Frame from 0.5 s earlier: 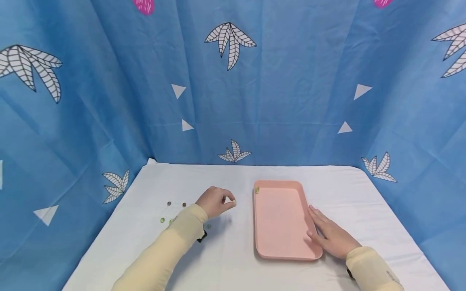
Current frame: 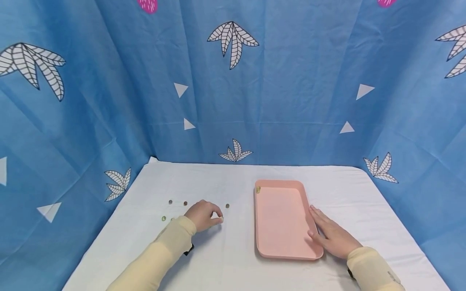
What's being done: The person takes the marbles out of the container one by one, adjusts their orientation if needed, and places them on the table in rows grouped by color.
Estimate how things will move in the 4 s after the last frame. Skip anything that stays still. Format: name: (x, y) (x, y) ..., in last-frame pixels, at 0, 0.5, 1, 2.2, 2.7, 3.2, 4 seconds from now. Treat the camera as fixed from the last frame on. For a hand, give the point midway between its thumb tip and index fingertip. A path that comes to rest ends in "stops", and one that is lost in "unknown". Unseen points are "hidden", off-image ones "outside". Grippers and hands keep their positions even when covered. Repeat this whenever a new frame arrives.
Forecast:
green glass marble: (222, 218) (218, 226) (218, 227) hidden hidden hidden hidden
left hand: (219, 220) (215, 228) (215, 230) (237, 211) (258, 197) (261, 188) (264, 187)

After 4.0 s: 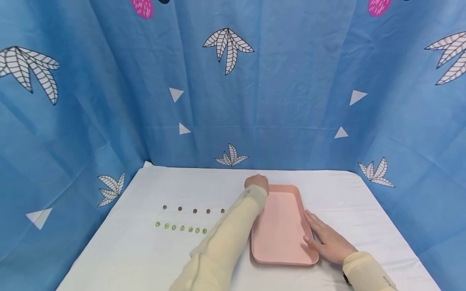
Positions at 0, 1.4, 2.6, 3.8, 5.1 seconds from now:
green glass marble: hidden hidden hidden (266, 191) (222, 223)
left hand: (260, 191) (261, 190) (268, 204) (264, 192) (220, 226)

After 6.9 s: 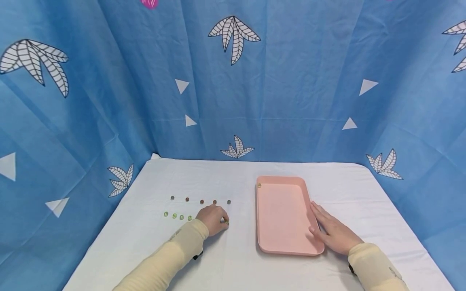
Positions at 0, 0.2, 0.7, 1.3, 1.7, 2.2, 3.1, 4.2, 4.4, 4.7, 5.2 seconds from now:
green glass marble: (259, 185) (259, 185) (259, 185) (259, 185) hidden hidden hidden hidden hidden (271, 182) (256, 186)
left hand: (225, 226) (226, 222) (234, 209) (255, 193) (260, 185) (258, 183) (257, 188) (265, 185) (268, 182) (268, 183) (254, 189)

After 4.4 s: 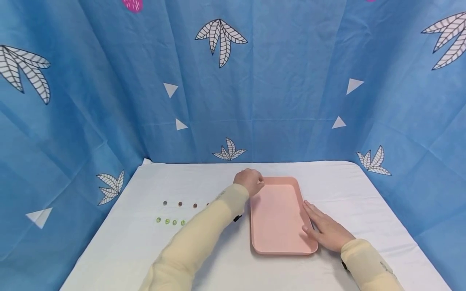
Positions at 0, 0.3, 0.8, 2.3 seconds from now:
green glass marble: hidden (263, 183) (249, 188) (229, 224)
left hand: (261, 183) (260, 184) (246, 190) (226, 226)

